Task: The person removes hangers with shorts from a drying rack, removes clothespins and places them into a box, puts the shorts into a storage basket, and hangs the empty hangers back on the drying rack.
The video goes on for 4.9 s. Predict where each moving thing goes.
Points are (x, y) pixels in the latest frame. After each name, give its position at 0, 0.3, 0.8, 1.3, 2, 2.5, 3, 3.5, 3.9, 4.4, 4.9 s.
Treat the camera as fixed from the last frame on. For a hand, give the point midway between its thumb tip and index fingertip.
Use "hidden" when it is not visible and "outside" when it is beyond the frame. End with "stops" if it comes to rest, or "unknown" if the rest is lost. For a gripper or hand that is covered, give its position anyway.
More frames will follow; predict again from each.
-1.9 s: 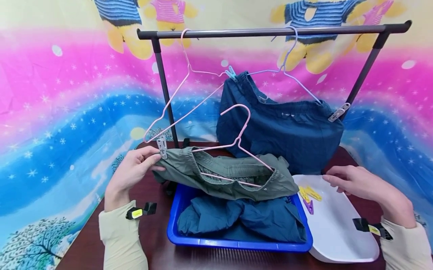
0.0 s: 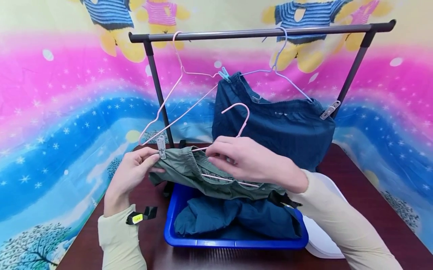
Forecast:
grey clothespin: (161, 147) (162, 147) (162, 147) (162, 148) (160, 148) (158, 149) (167, 144) (178, 137) (199, 141) (227, 147) (253, 149)
olive green shorts: (223, 180) (222, 184) (222, 187) (218, 187) (217, 187) (217, 188) (217, 187) (222, 182) (223, 180) stops
pink wire hanger: (237, 140) (239, 144) (240, 145) stops
right hand: (211, 162) (194, 163) (175, 161) (164, 149) (162, 156) (161, 158) (164, 152) (180, 148) (203, 153) (234, 157) (260, 158)

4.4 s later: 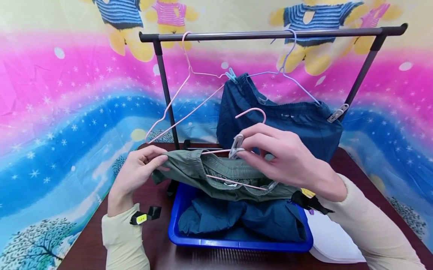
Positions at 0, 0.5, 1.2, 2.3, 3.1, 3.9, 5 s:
grey clothespin: (236, 146) (262, 149) (294, 162) (312, 183) (317, 202) (327, 218) (323, 221)
right hand: (243, 157) (269, 159) (303, 166) (316, 184) (319, 201) (328, 218) (328, 224)

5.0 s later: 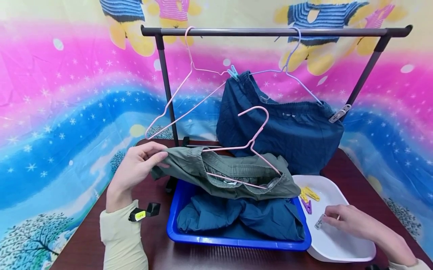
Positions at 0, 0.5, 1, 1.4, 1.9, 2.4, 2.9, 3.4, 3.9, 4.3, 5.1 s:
olive green shorts: (230, 175) (230, 176) (230, 176) (230, 176) (230, 177) (230, 177) (234, 178) (240, 179) (240, 181) (238, 182) (238, 184)
pink wire hanger: (252, 146) (251, 146) (252, 146) (252, 146) (251, 146) (251, 147) (249, 144) (241, 139) (233, 141) (230, 141) (224, 146)
left hand: (169, 154) (169, 154) (169, 154) (169, 154) (168, 154) (169, 155) (169, 157) (175, 162) (182, 163) (185, 164) (191, 164)
right hand: (326, 224) (331, 211) (324, 196) (311, 185) (297, 181) (289, 187) (299, 183) (308, 173) (302, 173) (300, 172) (293, 178)

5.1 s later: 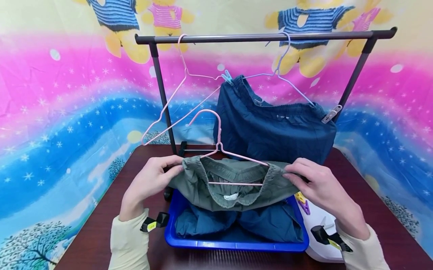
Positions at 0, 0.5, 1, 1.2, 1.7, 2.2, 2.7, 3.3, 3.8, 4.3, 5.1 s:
olive green shorts: (233, 186) (230, 190) (230, 187) (231, 184) (229, 182) (232, 187) (235, 194) stops
pink wire hanger: (219, 149) (209, 163) (199, 153) (193, 150) (188, 147) (199, 150) (204, 154) (206, 152) (214, 148) (232, 140) (250, 132)
left hand: (187, 168) (194, 171) (184, 163) (178, 161) (177, 160) (184, 162) (188, 164) (191, 164) (193, 166) (195, 167) (189, 163)
right hand: (287, 179) (278, 185) (292, 177) (300, 175) (305, 170) (300, 178) (305, 172) (295, 178) (313, 168) (339, 160) (365, 155)

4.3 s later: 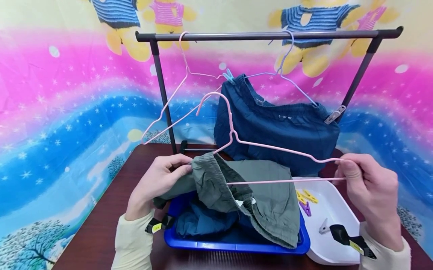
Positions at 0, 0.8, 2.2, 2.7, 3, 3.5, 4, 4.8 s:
pink wire hanger: (233, 140) (252, 132) (301, 101) (290, 85) (284, 74) (273, 56) (265, 57) (245, 64)
left hand: (195, 167) (189, 163) (170, 154) (164, 125) (165, 116) (170, 115) stops
right hand: (343, 161) (370, 157) (422, 153) unknown

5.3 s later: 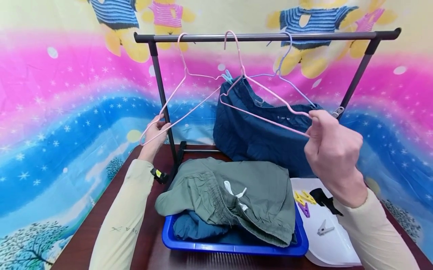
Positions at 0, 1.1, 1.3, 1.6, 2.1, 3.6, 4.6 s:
pink wire hanger: (243, 75) (240, 74) (236, 75) (234, 76) stops
left hand: (168, 117) (168, 118) (168, 120) (167, 126) (169, 141) (186, 165) (187, 165)
right hand: (315, 116) (288, 110) (274, 122) (265, 135) (278, 148) (276, 169) (278, 164)

